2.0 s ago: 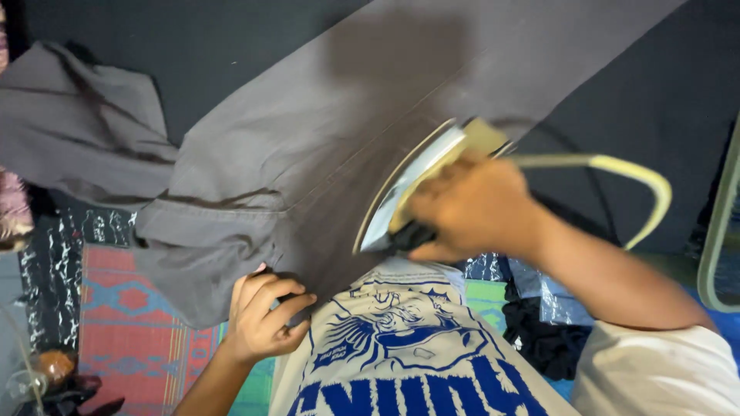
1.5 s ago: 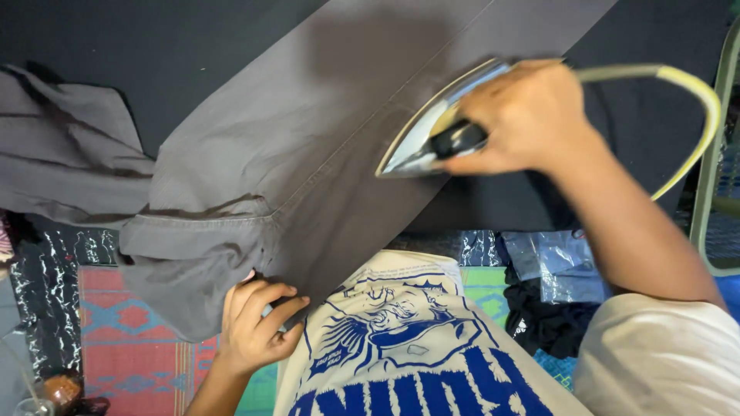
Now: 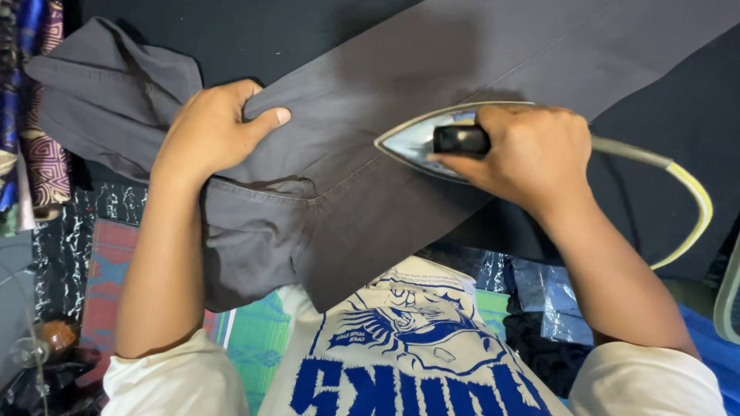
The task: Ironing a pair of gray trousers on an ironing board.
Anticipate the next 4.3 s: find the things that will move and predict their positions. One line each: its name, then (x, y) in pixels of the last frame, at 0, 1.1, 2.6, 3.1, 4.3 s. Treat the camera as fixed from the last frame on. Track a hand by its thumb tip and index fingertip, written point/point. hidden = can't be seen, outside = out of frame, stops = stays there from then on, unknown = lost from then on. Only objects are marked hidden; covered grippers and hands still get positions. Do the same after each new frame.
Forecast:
steam iron with black handle: (462, 141) (405, 156) (441, 189) (408, 221) (466, 162)
gray trousers: (347, 156) (329, 150) (355, 161) (367, 155) (397, 132)
left hand: (285, 114)/(262, 122) (291, 99)/(251, 123) (289, 97)/(257, 120) (289, 98)/(258, 119) (306, 103)/(271, 60)
right hand: (437, 159)/(495, 144) (363, 184)/(417, 158) (403, 231)/(442, 206) (374, 284)/(404, 248) (444, 186)/(488, 164)

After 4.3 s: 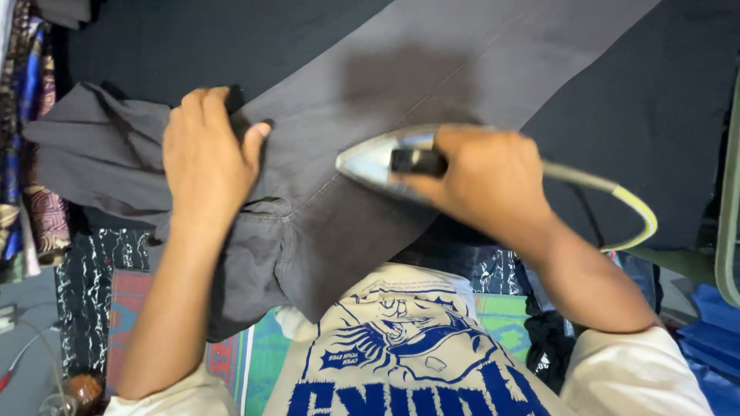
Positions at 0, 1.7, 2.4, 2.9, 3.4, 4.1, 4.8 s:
steam iron with black handle: (422, 162) hidden outside outside outside (423, 47) outside
left hand: (270, 132)/(232, 99) (381, 240)/(410, 205) (374, 241)/(407, 205) (369, 245)/(408, 210) (378, 246)/(406, 207) (393, 233)/(373, 150) (346, 132)/(301, 58)

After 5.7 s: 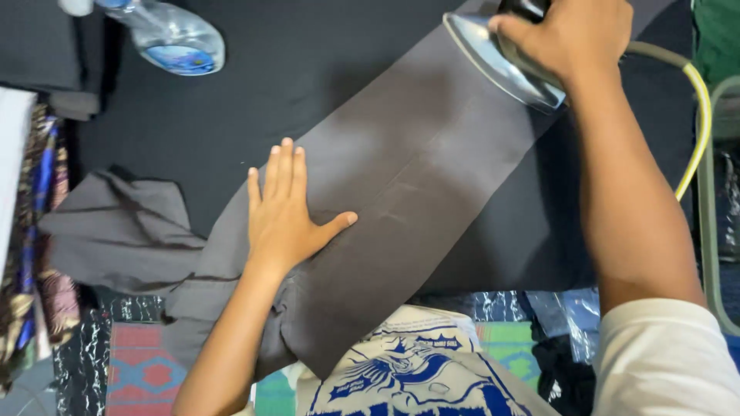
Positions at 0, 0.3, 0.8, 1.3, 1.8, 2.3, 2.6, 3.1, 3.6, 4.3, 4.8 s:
steam iron with black handle: (467, 105) (451, 118) (385, 149) (350, 152) (529, 70) (662, 92) (706, 115) (732, 221) (715, 226) (667, 198) (667, 198)
gray trousers: (364, 202) (364, 202) (364, 202) (364, 202) (364, 202) (364, 202) (364, 202) (364, 202) (364, 202) (316, 251) (311, 240)
left hand: (354, 215)/(296, 147) (330, 210)/(284, 156) (314, 233)/(255, 173) (321, 227)/(264, 172) (318, 227)/(264, 170) (308, 224)/(263, 175) (342, 259)/(314, 209) (399, 350)/(381, 299) (381, 346)/(382, 332) (315, 367)/(279, 352) (259, 400)/(257, 375)

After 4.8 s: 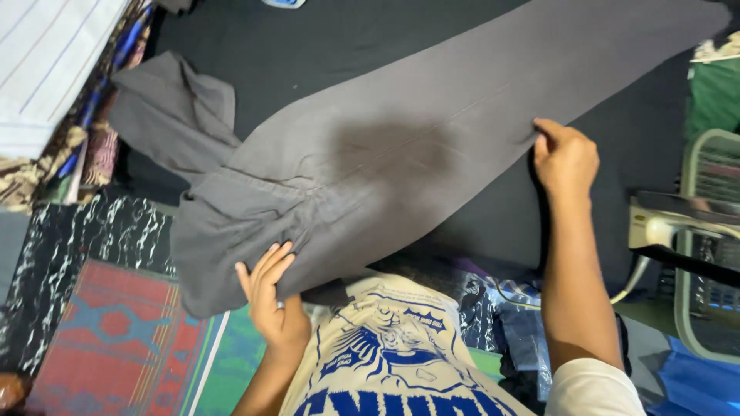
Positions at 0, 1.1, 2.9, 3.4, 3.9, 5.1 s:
gray trousers: (370, 168) (423, 150) (365, 167) (364, 155) (360, 136) (417, 123)
left hand: (289, 284)/(294, 261) (193, 274)/(217, 228) (42, 156)/(78, 159) (147, 144)/(132, 142) (159, 94)/(139, 125) (332, 83)/(316, 32)
right hand: (545, 139)/(540, 118) (683, 57)/(693, 30) unknown

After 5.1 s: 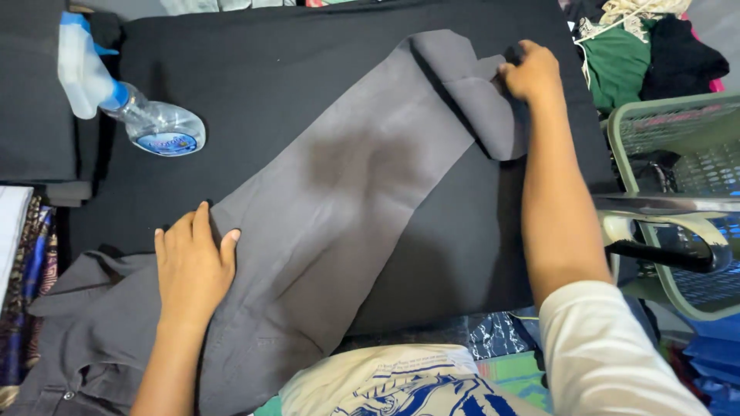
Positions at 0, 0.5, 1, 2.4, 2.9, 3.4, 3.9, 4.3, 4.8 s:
gray trousers: (324, 231) (330, 223) (349, 209) (333, 212) (306, 244) (304, 245) (320, 247) (333, 245) (332, 234)
left hand: (235, 236)/(203, 204) (210, 216)/(211, 211) (210, 214)/(209, 209) (212, 215)/(202, 210) (318, 390)/(304, 331) (308, 387)/(305, 335) outside/(303, 356) (234, 253)/(203, 228) (221, 237)/(208, 239)
right hand: (502, 66)/(522, 43) outside outside (482, 58)/(510, 27) (500, 125)/(512, 113) (514, 99)/(511, 116) (528, 95)/(524, 115) (528, 99)/(545, 104) (535, 102)/(538, 107)

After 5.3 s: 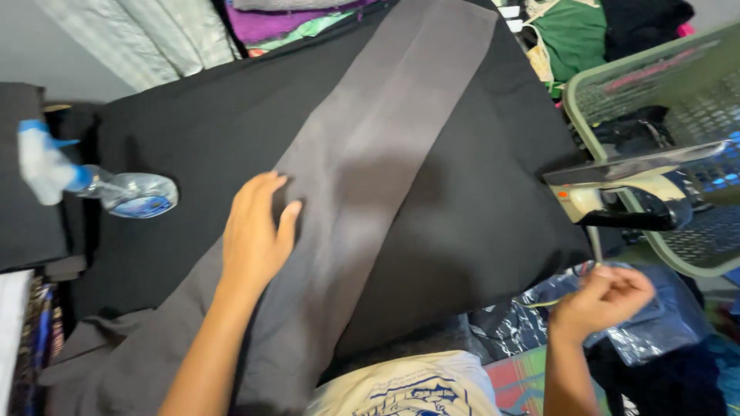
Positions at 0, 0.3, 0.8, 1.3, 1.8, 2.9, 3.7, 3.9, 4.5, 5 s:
steam iron with black handle: (627, 191) (630, 205) (525, 114) (507, 82) (506, 77) (507, 70) (481, 56) (474, 45) (469, 49) (465, 43)
gray trousers: (324, 231) (324, 231) (324, 231) (324, 231) (395, 137) (401, 128) (393, 113) (390, 107) (394, 109) (385, 118)
left hand: (293, 204)/(282, 180) (383, 129)/(377, 98) (425, 53)/(437, 29) (432, 44)/(429, 18) (424, 20)/(418, 9) outside/(406, 10) outside outside outside (415, 10)/outside
right hand: (605, 272)/(619, 274) (652, 228)/(664, 220) (519, 49)/(552, 54) (505, 14)/(532, 9) (507, 10)/(531, 9) (503, 4)/(525, 3) outside outside outside outside

